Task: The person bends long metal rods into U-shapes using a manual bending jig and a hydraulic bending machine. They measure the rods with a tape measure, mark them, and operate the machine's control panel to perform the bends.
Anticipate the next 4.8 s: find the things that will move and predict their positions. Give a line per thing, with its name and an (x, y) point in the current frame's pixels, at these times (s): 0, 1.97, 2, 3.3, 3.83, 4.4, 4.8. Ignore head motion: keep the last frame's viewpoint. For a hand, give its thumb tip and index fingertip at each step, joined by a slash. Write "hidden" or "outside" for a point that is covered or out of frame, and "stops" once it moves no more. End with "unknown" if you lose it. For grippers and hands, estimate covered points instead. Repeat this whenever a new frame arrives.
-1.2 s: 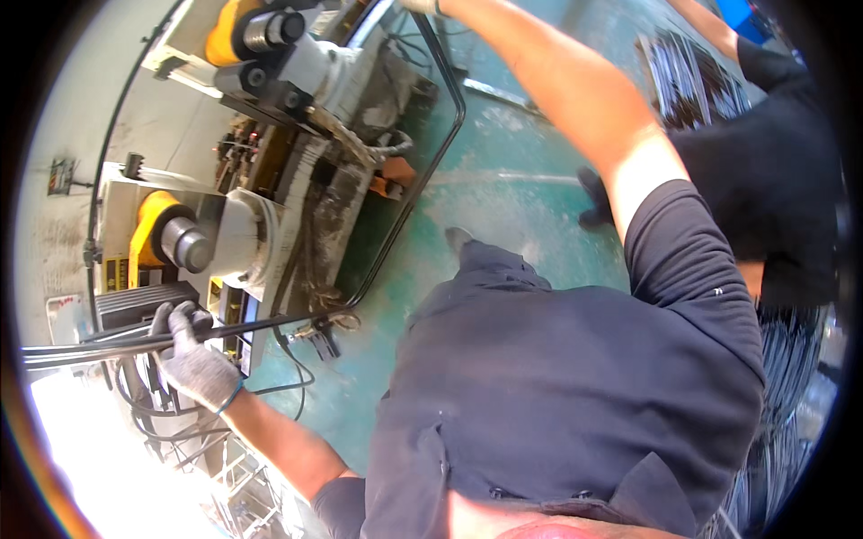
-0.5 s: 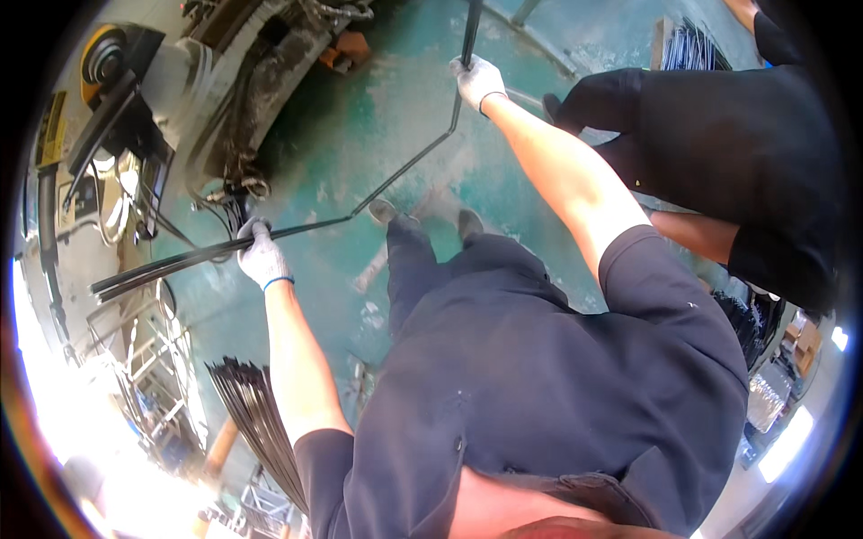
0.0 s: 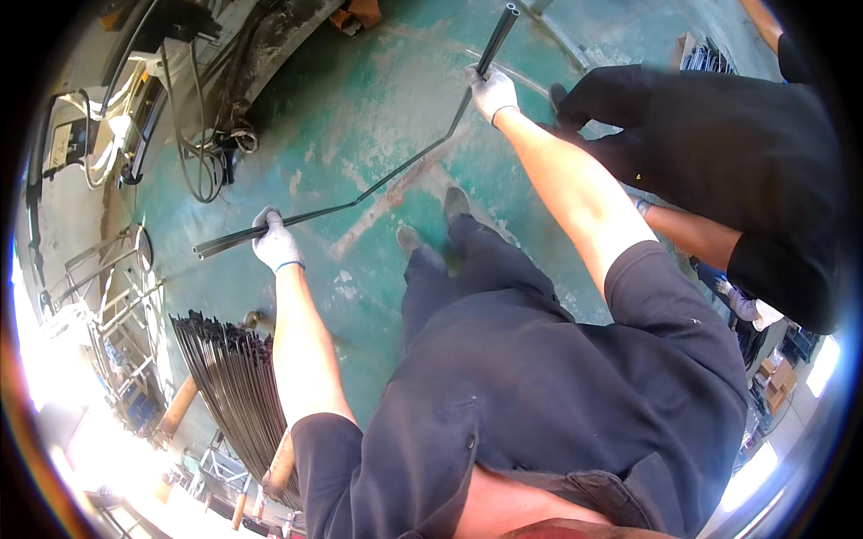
left hand: (271, 213)/(272, 209) (294, 248)/(286, 246) (295, 248)/(287, 246) (303, 285)/(298, 281) (287, 265)/(281, 263) (285, 252)/(275, 250) (286, 253)/(276, 250)
right hand: (467, 71)/(471, 71) (500, 79)/(507, 71) (503, 79)/(510, 71) (514, 122)/(516, 117) (510, 107)/(512, 96) (518, 108)/(527, 89) (529, 105)/(532, 83)

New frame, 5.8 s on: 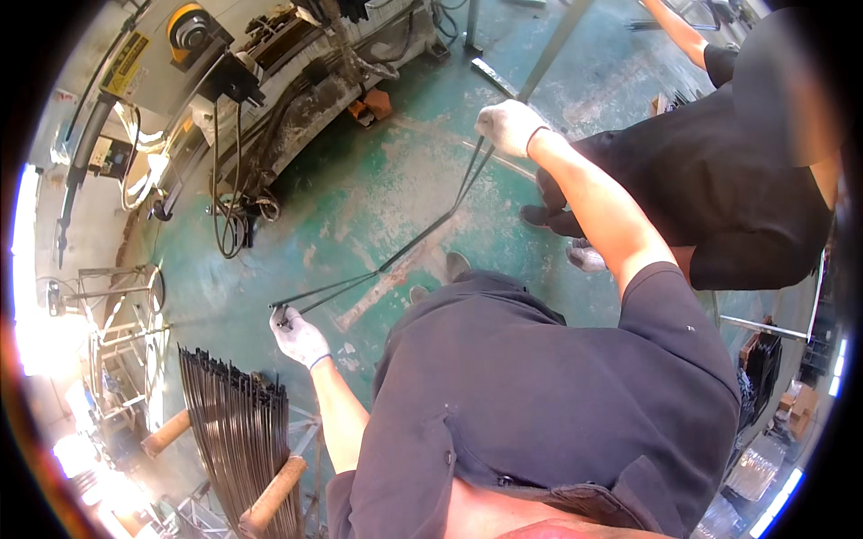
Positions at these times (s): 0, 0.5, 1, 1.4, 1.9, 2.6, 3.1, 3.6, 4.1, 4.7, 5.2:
U-shaped bent metal rod: (415, 241) (413, 211) (395, 194) (373, 234) (349, 201) (356, 210) (396, 219) (414, 229) stops
U-shaped bent metal rod: (417, 243) (413, 242) (421, 233) (410, 242) (425, 224) (421, 226) (417, 230) (426, 231) (417, 235) stops
left hand: (287, 309)/(282, 306) (304, 314)/(300, 311) (313, 317)/(309, 314) (323, 317)/(316, 314) (329, 318)/(320, 305) (325, 315)/(321, 311) (318, 313)/(311, 307) (311, 304)/(306, 301) (311, 302)/(309, 302) (298, 300)/(296, 301) (305, 302)/(304, 303)
right hand: (485, 126)/(489, 127) (482, 73)/(490, 74) (449, 79)/(459, 81) (350, 194)/(367, 188) (334, 321)/(331, 312) (459, 101)/(451, 100) (489, 119)/(486, 119) (518, 139)/(515, 139) (540, 170)/(525, 146) (499, 158)/(502, 156) (499, 155)/(500, 158)

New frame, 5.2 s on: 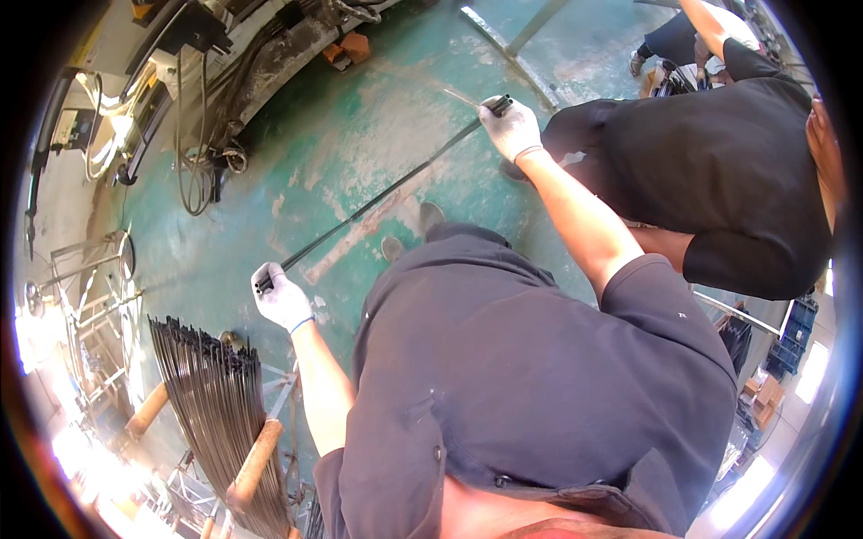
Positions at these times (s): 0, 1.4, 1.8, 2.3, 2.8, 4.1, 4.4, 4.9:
U-shaped bent metal rod: (391, 189) (379, 191) (373, 197) (377, 192) (403, 193) (388, 188) (391, 198) (385, 343)
U-shaped bent metal rod: (392, 190) (379, 192) (373, 198) (376, 195) (408, 196) (390, 188) (388, 202) (386, 376)
left hand: (271, 265)/(270, 265) (289, 268)/(269, 264) (290, 269)/(270, 267) (291, 251)/(269, 248) (276, 256)/(260, 252) (276, 259)/(274, 258) (296, 276)/(298, 279) (331, 446)/(333, 445)
right hand: (485, 108)/(485, 111) (480, 121)/(496, 92) (474, 131)/(490, 97) (477, 124)/(493, 84) (457, 134)/(472, 92) (466, 128)/(466, 107) (467, 112)/(474, 115) (291, 154)/(329, 164)

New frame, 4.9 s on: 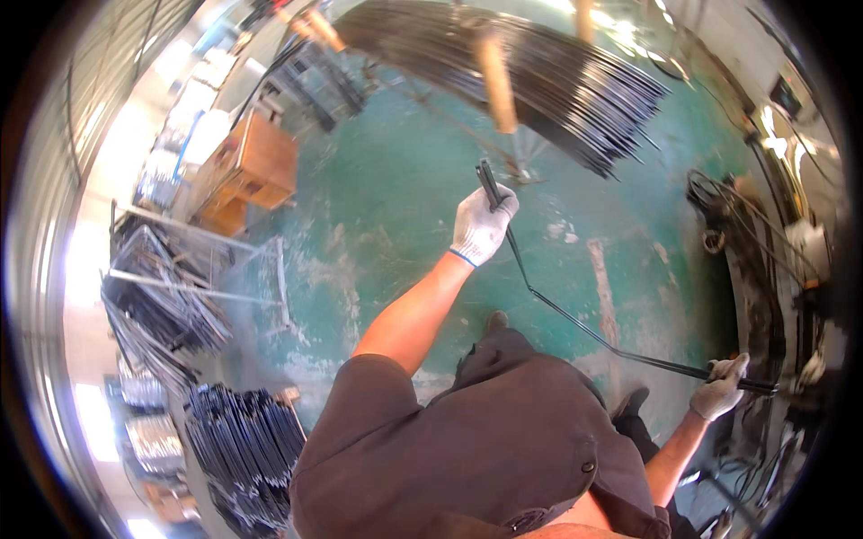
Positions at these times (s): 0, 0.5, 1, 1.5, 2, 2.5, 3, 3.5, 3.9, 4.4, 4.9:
U-shaped bent metal rod: (573, 321) (448, 245) (358, 194) (318, 159) (303, 151) (273, 152) (266, 151) (266, 146) (250, 141) stops
U-shaped bent metal rod: (573, 322) (439, 239) (359, 196) (326, 163) (307, 151) (277, 153) (268, 150) (266, 144) (252, 136) (225, 135) (237, 163)
left hand: (514, 202)/(510, 203) (360, 215)/(362, 220) (231, 164)/(234, 168) (236, 198)/(241, 201) (244, 198)/(244, 200) (237, 204)/(238, 206) (234, 195)/(235, 198) (238, 199)/(238, 203) (221, 188)/(223, 191) (210, 200)/(213, 200) (270, 202)/(271, 203)
right hand: (745, 356)/(726, 376) (614, 33)/(607, 47) (446, 117)/(450, 129) (315, 73)/(323, 75) (303, 99)/(306, 99) (260, 112)/(263, 111) (255, 125)/(258, 125) (251, 133)/(254, 133) (246, 118)/(251, 118) (216, 104)/(221, 111) (200, 129)/(196, 132)

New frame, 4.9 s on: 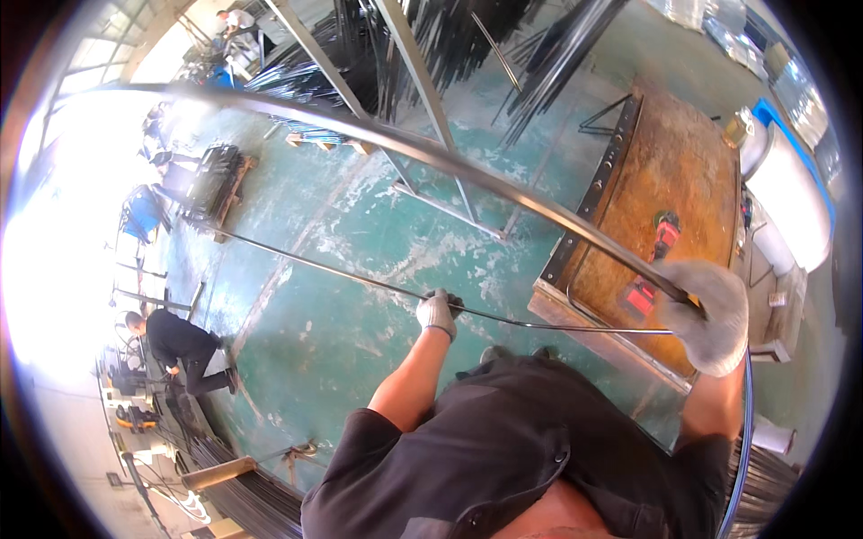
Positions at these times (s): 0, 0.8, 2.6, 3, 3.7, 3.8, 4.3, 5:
U-shaped bent metal rod: (472, 311) (320, 202) hidden hidden hidden hidden hidden hidden
left hand: (441, 290)/(441, 291) (430, 263)/(433, 265) (292, 364)/(294, 365) (265, 374)/(268, 374) (210, 345)/(214, 348) (219, 343)/(225, 347) (227, 327)/(235, 328) (178, 350)/(184, 349)
right hand: (661, 304)/(667, 277) (390, 209)/(394, 196) (332, 225)/(331, 220) (136, 289)/(127, 291) (124, 268)/(120, 268) (123, 266)/(120, 267) (103, 319)/(103, 321) (96, 374)/(95, 376)

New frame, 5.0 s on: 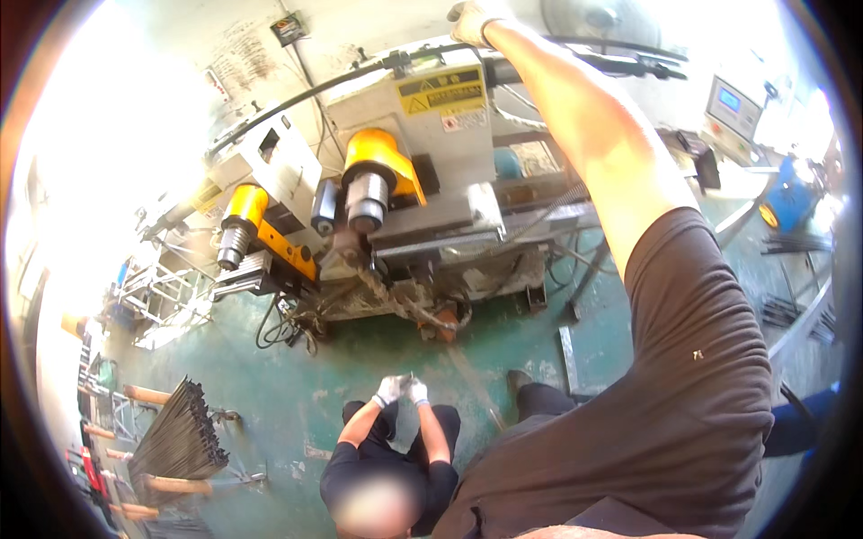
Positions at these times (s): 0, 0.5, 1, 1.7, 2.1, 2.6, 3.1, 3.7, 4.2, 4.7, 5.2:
green and black tape measure: hidden hidden (487, 78) outside outside outside outside outside outside outside outside
left hand: (431, 428)/(435, 430) (460, 497)/(465, 498) (545, 518)/(549, 521) outside outside outside outside outside outside outside outside
right hand: (454, 31)/(454, 21) (424, 57)/(427, 52) (478, 133)/(471, 114) outside outside outside outside outside outside outside outside

